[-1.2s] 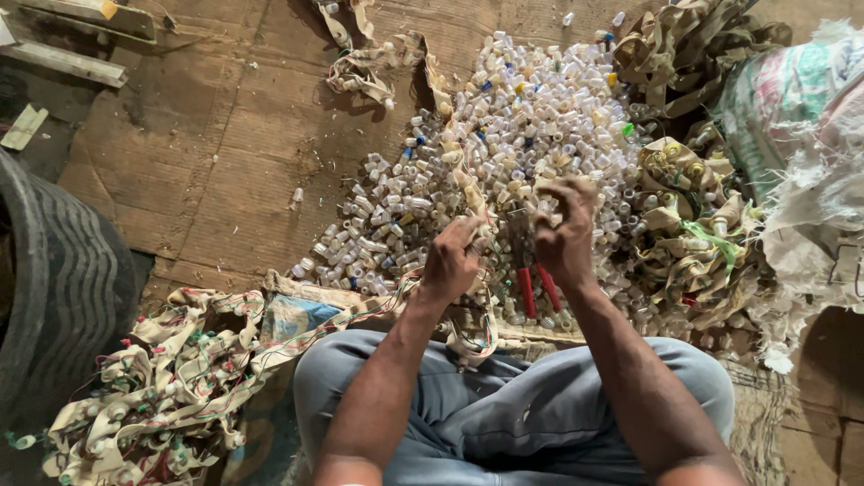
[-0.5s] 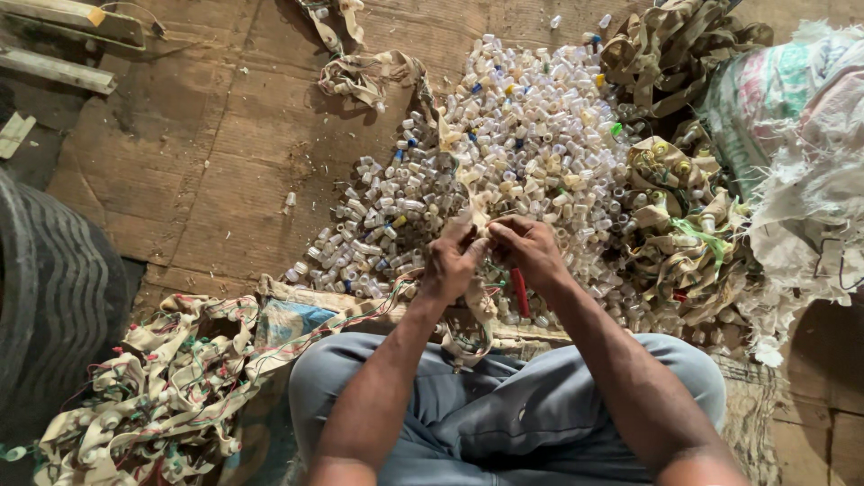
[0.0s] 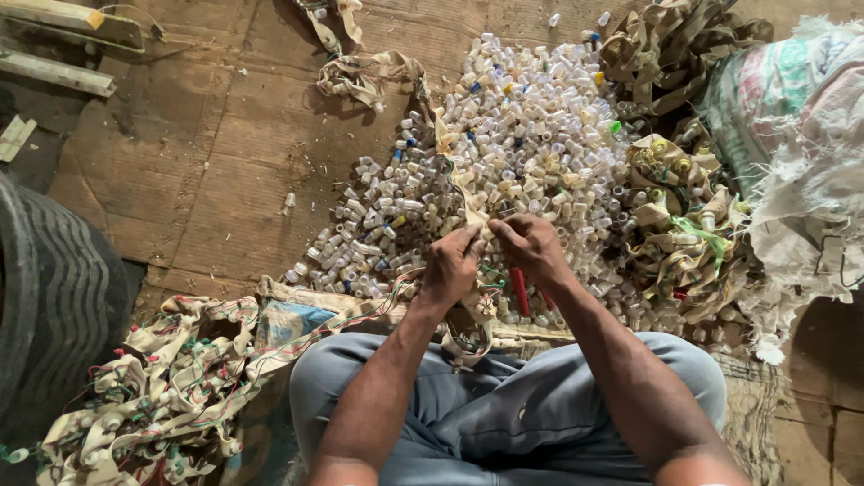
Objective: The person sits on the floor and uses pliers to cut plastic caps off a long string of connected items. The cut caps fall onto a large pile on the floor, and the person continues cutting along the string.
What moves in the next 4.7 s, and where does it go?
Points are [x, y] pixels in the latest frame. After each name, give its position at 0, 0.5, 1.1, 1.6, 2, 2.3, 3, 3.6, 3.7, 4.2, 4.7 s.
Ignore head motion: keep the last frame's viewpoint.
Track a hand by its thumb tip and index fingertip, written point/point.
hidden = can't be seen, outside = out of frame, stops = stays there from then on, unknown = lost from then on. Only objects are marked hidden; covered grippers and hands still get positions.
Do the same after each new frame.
left hand: [479, 242]/[481, 225] [477, 240]/[475, 223] [480, 243]/[479, 220] [479, 244]/[479, 228] [471, 239]/[470, 226] [491, 259]/[496, 250] [475, 247]/[482, 225] [473, 244]/[478, 226] [479, 243]/[478, 231] [471, 244]/[475, 226] [473, 246]/[478, 232]
right hand: [497, 226]/[495, 235] [541, 216]/[528, 200] [493, 230]/[488, 231] [494, 237]/[495, 237] [495, 234]/[493, 221] [512, 218]/[511, 205] [493, 232]/[491, 237] [497, 239]/[489, 240] [499, 240]/[488, 236] [495, 233]/[494, 218] [489, 237]/[488, 244]

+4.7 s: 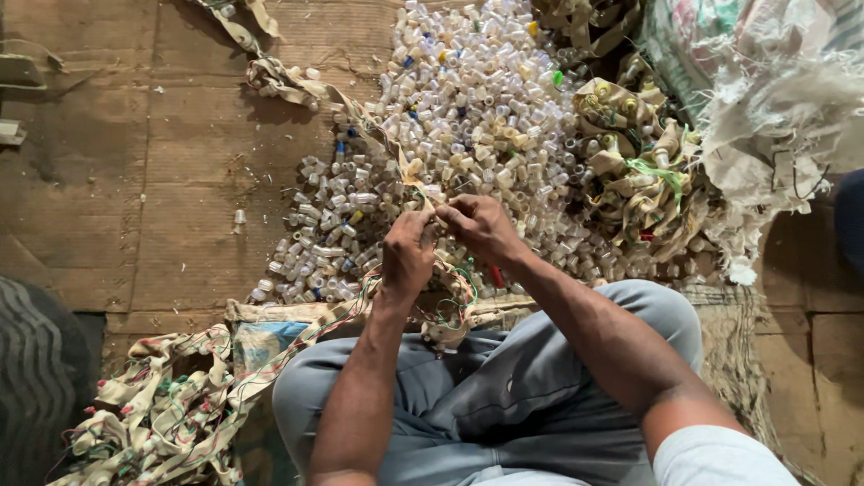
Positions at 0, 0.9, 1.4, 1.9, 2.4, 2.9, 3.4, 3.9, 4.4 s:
left hand: [427, 228]/[430, 213] [461, 251]/[461, 242] [431, 229]/[428, 207] [426, 222]/[425, 209] [428, 224]/[425, 210] [428, 224]/[425, 212] [423, 228]/[425, 210] [428, 233]/[431, 214] [433, 224]/[429, 211]
right hand: [443, 216]/[444, 223] [446, 206]/[443, 203] [443, 210]/[442, 205] [442, 210]/[435, 208] [444, 216]/[436, 206] [445, 218]/[438, 209] [443, 215]/[437, 205] [443, 211]/[446, 217] [442, 209]/[438, 211]

